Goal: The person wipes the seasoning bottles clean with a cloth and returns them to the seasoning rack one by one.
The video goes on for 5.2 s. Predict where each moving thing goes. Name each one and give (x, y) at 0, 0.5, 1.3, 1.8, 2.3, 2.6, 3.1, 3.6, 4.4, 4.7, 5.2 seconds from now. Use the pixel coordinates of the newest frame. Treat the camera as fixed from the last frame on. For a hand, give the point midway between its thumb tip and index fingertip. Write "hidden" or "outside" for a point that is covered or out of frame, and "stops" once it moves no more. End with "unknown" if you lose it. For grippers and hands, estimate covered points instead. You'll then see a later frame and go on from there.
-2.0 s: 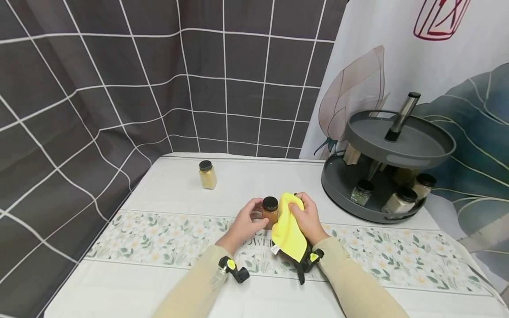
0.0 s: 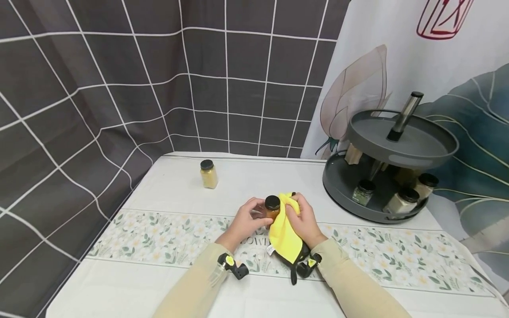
orange spice jar with black lid: (272, 209) (272, 211) (270, 212) (270, 211) (270, 210) (269, 210) (261, 203) (257, 199) stops
left hand: (275, 212) (273, 210) (272, 211) (276, 214) (276, 214) (276, 211) (264, 198) stops

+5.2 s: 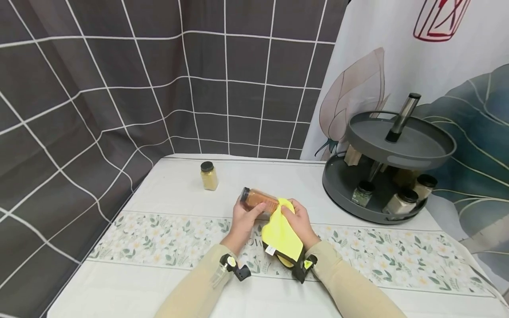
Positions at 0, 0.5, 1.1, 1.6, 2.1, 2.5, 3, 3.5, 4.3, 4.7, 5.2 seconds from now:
orange spice jar with black lid: (259, 201) (255, 199) (249, 198) (252, 199) (253, 199) (263, 194) (318, 157) (337, 164) (336, 171) (339, 176) (354, 187)

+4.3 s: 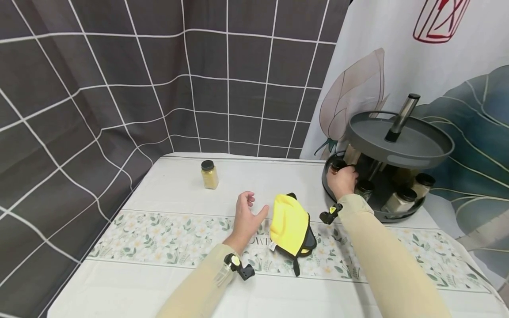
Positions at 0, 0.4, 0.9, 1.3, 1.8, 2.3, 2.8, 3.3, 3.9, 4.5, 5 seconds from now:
orange spice jar with black lid: (336, 170) (339, 175) (353, 186) (366, 193) (367, 193) stops
yellow spice jar with black lid: (209, 175) (209, 175) (209, 175) (209, 175) (209, 175) (209, 174) (234, 190) (263, 207) (265, 215) stops
yellow and black cloth: (291, 227) (291, 227) (291, 227) (291, 227) (291, 227) (291, 227) (291, 227) (291, 231) (288, 219) stops
left hand: (263, 202) (264, 201) (263, 201) (263, 202) (227, 184) (210, 176) (236, 194) (266, 211) (273, 215) stops
right hand: (345, 169) (347, 173) (351, 188) (369, 191) (352, 180) (328, 192) (311, 194) (296, 207) (281, 200) stops

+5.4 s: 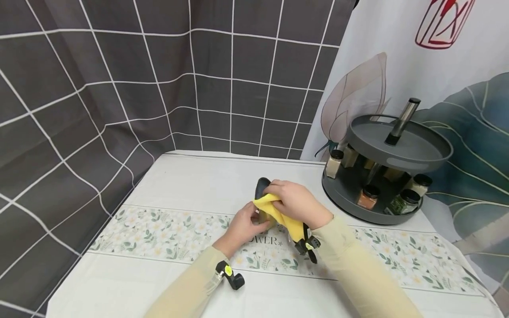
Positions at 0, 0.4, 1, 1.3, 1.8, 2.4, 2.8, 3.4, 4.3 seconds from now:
yellow and black cloth: (285, 217) (288, 223) (287, 231) (288, 232) (289, 232) (290, 230) stops
right hand: (273, 198) (285, 203) (285, 209) (288, 203) (285, 208) (288, 207) (287, 206) (283, 206) (287, 203)

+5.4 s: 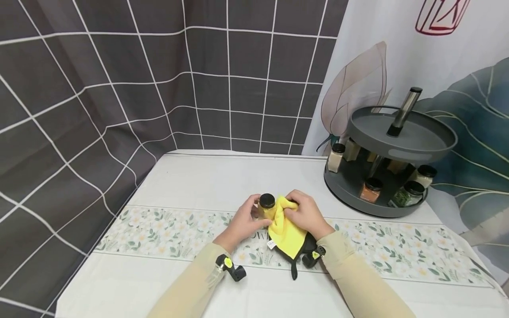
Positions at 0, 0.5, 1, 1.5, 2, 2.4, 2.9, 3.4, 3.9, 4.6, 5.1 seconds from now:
yellow spice jar with black lid: (266, 208) (267, 211) (267, 210) (265, 211) (265, 211) (259, 207) (252, 197) (252, 196) (249, 194) (262, 178) (288, 178)
yellow and black cloth: (288, 231) (288, 229) (286, 230) (288, 227) (285, 235) (285, 236) (274, 232) (273, 234) (280, 241) stops
left hand: (271, 208) (271, 210) (270, 211) (268, 208) (270, 210) (264, 204) (255, 194) (255, 192) (252, 192) (268, 179) (277, 184)
right hand: (288, 207) (286, 208) (285, 209) (288, 203) (283, 213) (280, 212) (276, 211) (275, 212) (278, 206) (275, 171) (288, 174)

